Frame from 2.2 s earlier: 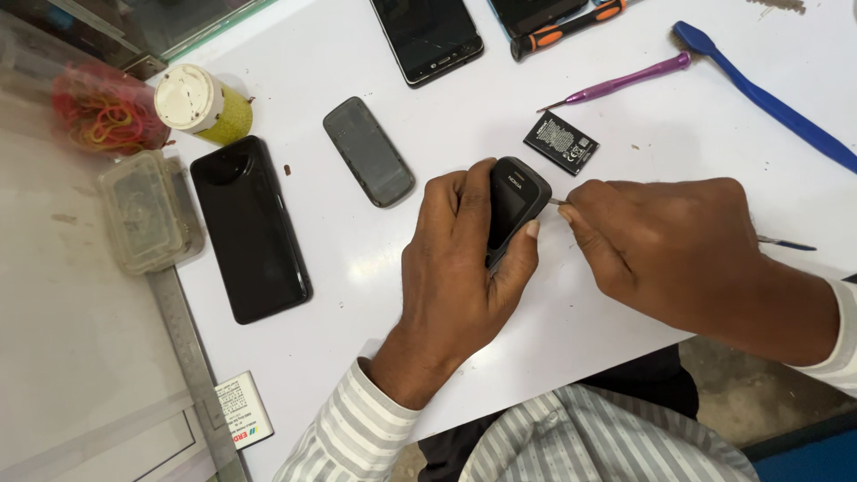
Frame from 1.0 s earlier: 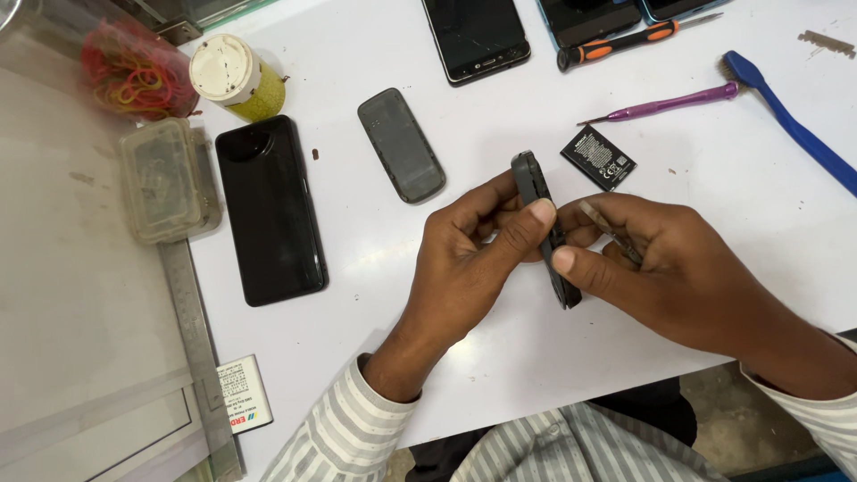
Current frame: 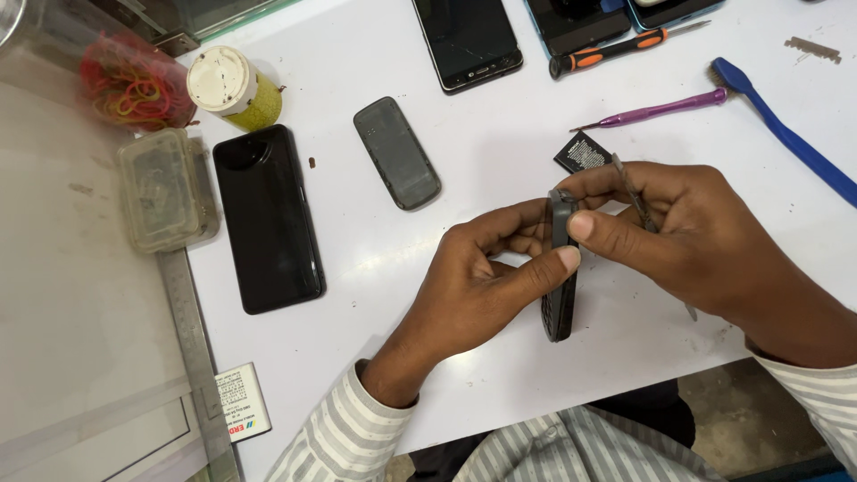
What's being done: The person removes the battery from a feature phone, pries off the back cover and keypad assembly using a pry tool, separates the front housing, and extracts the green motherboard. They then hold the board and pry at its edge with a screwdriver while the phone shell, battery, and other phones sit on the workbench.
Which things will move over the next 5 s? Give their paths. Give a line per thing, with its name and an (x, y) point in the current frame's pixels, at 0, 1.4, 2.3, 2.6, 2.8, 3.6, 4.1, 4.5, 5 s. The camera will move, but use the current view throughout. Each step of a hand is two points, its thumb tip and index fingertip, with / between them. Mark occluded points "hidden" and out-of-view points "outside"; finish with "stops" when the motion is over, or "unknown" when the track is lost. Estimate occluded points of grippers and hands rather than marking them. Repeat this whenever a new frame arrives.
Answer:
dark phone front cover with keypad: (556, 265) (515, 252) (525, 254) (541, 245) (591, 253) (534, 197) (539, 202) (538, 202) (516, 223)
black phone rear housing: (566, 273) (520, 260) (533, 251) (559, 236) (591, 252) (550, 210) (554, 215) (554, 211) (536, 227)
metal pry tool: (648, 225) (623, 273) (530, 242) (687, 344) (704, 323) (615, 209) (564, 227) (563, 220) (610, 279)
left hand: (570, 261)/(562, 208) (529, 212)/(531, 184) (509, 202)/(510, 174) (517, 209)/(492, 152) (559, 295)/(560, 186) (552, 246)/(522, 214) (551, 252)/(541, 201) (557, 237)/(542, 206) (553, 239)/(526, 212)
right hand: (575, 227)/(563, 204) (567, 286)/(571, 276) (538, 255)/(541, 274) (571, 222)/(566, 281) (613, 202)/(616, 266) (634, 225)/(605, 240) (578, 241)/(562, 249) (575, 233)/(576, 223) (561, 280)/(561, 286)

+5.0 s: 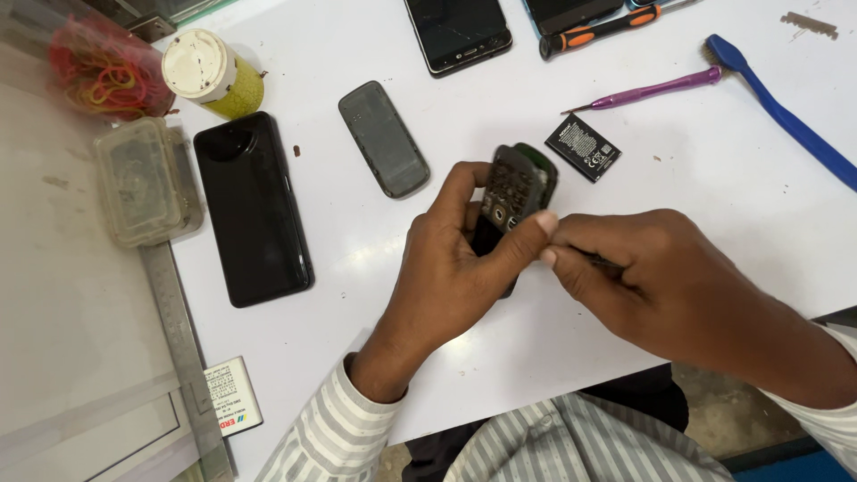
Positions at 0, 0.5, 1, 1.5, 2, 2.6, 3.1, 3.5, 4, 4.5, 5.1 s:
dark phone front cover with keypad: (506, 208) (488, 202) (481, 192) (525, 212) (456, 149) (429, 173) (444, 144) (468, 112) (494, 106) (468, 77) (415, 9)
black phone rear housing: (528, 212) (515, 221) (509, 209) (546, 221) (569, 203) (569, 218) stops
green phone motherboard with screen and white keypad: (537, 181) (522, 178) (515, 170) (587, 191) (569, 201) (570, 217) stops
metal pry tool: (603, 264) (735, 279) (588, 254) (672, 248) (713, 258) (668, 219) (670, 95) (715, 89) (738, 104) (752, 102) (721, 125)
left hand: (544, 223)/(517, 196) (528, 210)/(504, 181) (520, 207)/(500, 168) (557, 255)/(534, 163) (495, 193)/(454, 127) (401, 139)/(431, 133) (437, 169)/(410, 103) (462, 158)/(427, 84) (471, 142)/(443, 83) (460, 125)/(430, 86) (503, 252)/(487, 122)
right hand: (553, 265)/(553, 272) (542, 268)/(538, 248) (547, 270)/(541, 260) (600, 197)/(576, 194) (645, 193)/(625, 178) (618, 256)/(626, 190) (699, 104)/(671, 76) (701, 83)/(701, 72) (709, 91)/(711, 83) (713, 78)/(720, 79) (704, 97)/(706, 101)

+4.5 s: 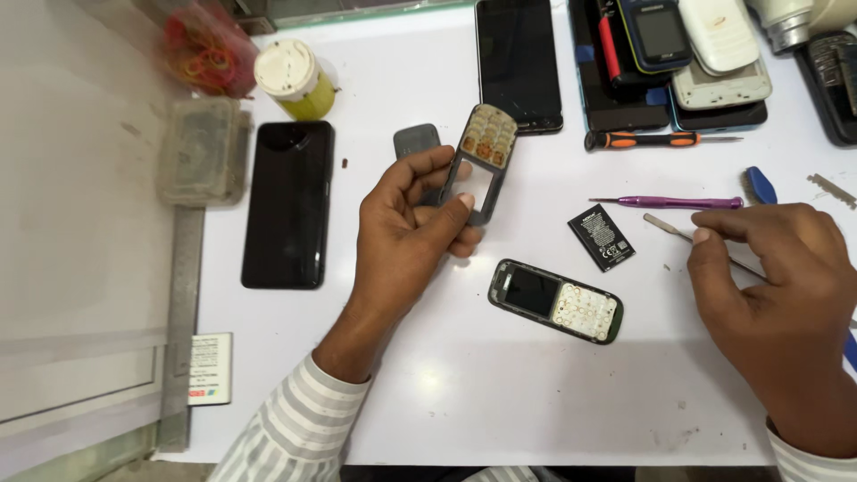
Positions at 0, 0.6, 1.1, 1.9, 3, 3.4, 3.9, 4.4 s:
dark phone front cover with keypad: (478, 163) (456, 93) stops
black phone rear housing: (554, 301) (554, 301) (521, 296) (543, 304) (541, 318) (559, 309) (564, 310) (563, 314)
green phone motherboard with screen and white keypad: (556, 301) (556, 301) (522, 296) (545, 305) (541, 318) (560, 309) (567, 310) (565, 316)
metal pry tool: (730, 260) (701, 269) (709, 269) stops
left hand: (464, 199)/(449, 155) (467, 326)/(485, 206) (434, 341)/(446, 251) (479, 344)/(480, 270) (461, 349)/(437, 232) (459, 345)/(442, 234) (463, 340)/(440, 231) (460, 343)/(433, 229)
right hand: (703, 226)/(709, 228) (694, 238)/(696, 243) (713, 257)/(705, 253) (694, 241)/(701, 247) (567, 360)/(606, 281) (581, 353)/(615, 279) (587, 354)/(620, 278) (588, 362)/(620, 284)

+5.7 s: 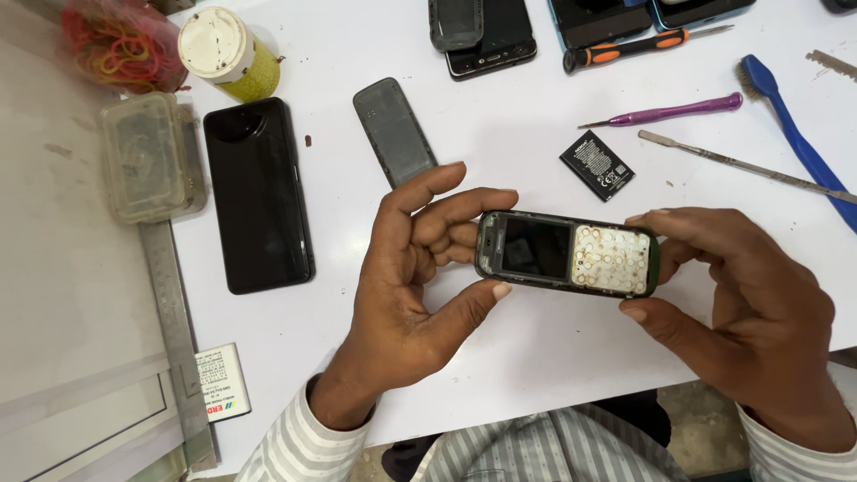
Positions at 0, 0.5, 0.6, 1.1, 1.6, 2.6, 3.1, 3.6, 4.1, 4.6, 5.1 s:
black phone rear housing: (566, 254) (565, 257) (566, 258) (565, 259) (566, 260) (471, 227) (471, 219) (494, 211) (489, 200) (491, 206) (492, 225)
green phone motherboard with screen and white keypad: (569, 254) (568, 258) (568, 258) (568, 259) (568, 260) (472, 227) (472, 220) (495, 213) (492, 203) (493, 210) (491, 228)
metal pry tool: (753, 166) (753, 166) (753, 166) (753, 166) (753, 166) (739, 167) (752, 170) (732, 199) (696, 249) (698, 250) (689, 251)
left hand: (505, 289)/(454, 177) (502, 288)/(454, 178) (502, 288)/(454, 178) (500, 285)/(452, 175) (498, 284)/(445, 171) (433, 220)/(486, 185) (436, 223)/(487, 180) (495, 259)/(502, 162) (507, 244)/(497, 166) (505, 250)/(500, 172) (515, 266)/(513, 193)
right hand: (629, 307)/(655, 217) (627, 308)/(652, 228) (626, 308)/(651, 229) (622, 311)/(652, 228) (621, 311)/(654, 228) (712, 201)/(732, 168) (774, 180)/(778, 176) unknown

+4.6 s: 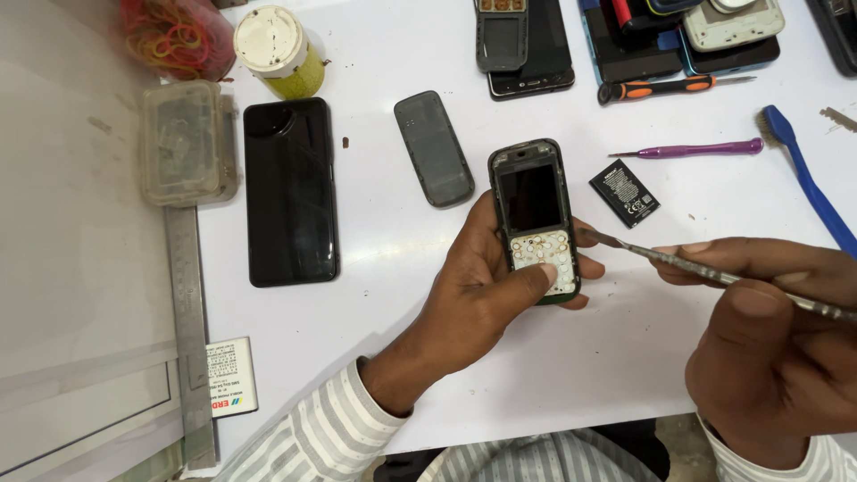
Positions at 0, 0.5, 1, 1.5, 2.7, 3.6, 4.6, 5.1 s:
black phone rear housing: (534, 222) (535, 241) (534, 244) (529, 246) (528, 246) (518, 226) (510, 219) (516, 231)
green phone motherboard with screen and white keypad: (536, 226) (534, 244) (531, 248) (526, 249) (524, 249) (518, 228) (513, 220) (516, 232)
metal pry tool: (743, 283) (739, 282) (740, 278) (722, 231) (717, 329) (707, 306) (652, 347) (686, 250)
left hand: (546, 267)/(545, 191) (558, 283)/(556, 212) (565, 282)/(555, 212) (566, 283)/(556, 223) (566, 268)/(547, 232) (510, 289)/(527, 198) (530, 287)/(517, 190) (512, 276)/(524, 207)
right hand: (748, 276)/(714, 295) (739, 269)/(718, 292) (743, 265)/(706, 316) (719, 225)/(717, 219) (667, 297)/(704, 281) (696, 286)/(710, 298) (604, 312)/(639, 298) (679, 248)/(667, 247)

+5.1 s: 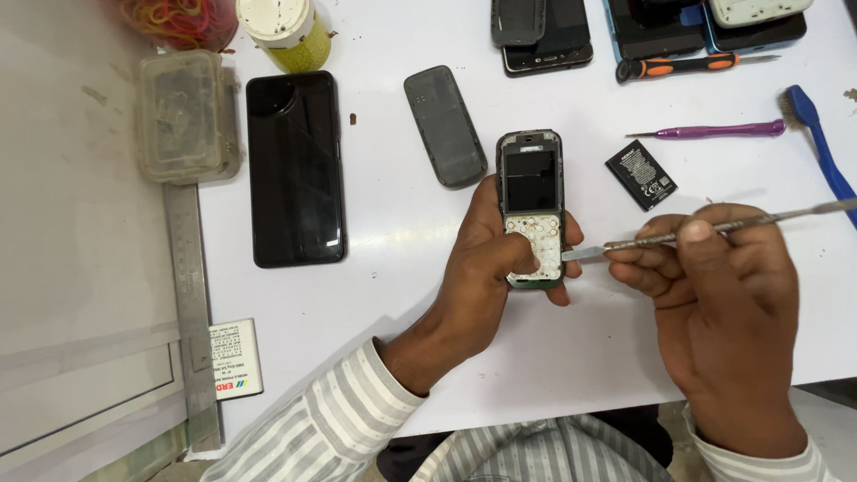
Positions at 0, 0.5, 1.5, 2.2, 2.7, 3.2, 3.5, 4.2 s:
black phone rear housing: (532, 210) (534, 209) (547, 212) (544, 212) (549, 213) (530, 192) (538, 192) (455, 143)
green phone motherboard with screen and white keypad: (532, 212) (537, 210) (552, 210) (546, 210) (551, 213) (571, 207) (580, 219) (615, 230)
metal pry tool: (710, 229) (729, 295) (735, 275) (699, 348) (697, 221) (742, 228) (642, 223) (645, 241)
left hand: (526, 256)/(539, 185) (577, 268)/(547, 190) (576, 290)/(555, 182) (572, 280)/(554, 169) (579, 292)/(558, 173) (582, 290)/(543, 167) (583, 295)/(554, 170) (480, 184)/(426, 118)
right hand: (701, 228)/(687, 227) (699, 276)/(728, 269) (736, 262)/(732, 264) (665, 304)/(705, 296) (706, 207)/(684, 227) (742, 209)/(702, 219) (598, 254)/(592, 259) (642, 267)/(654, 250)

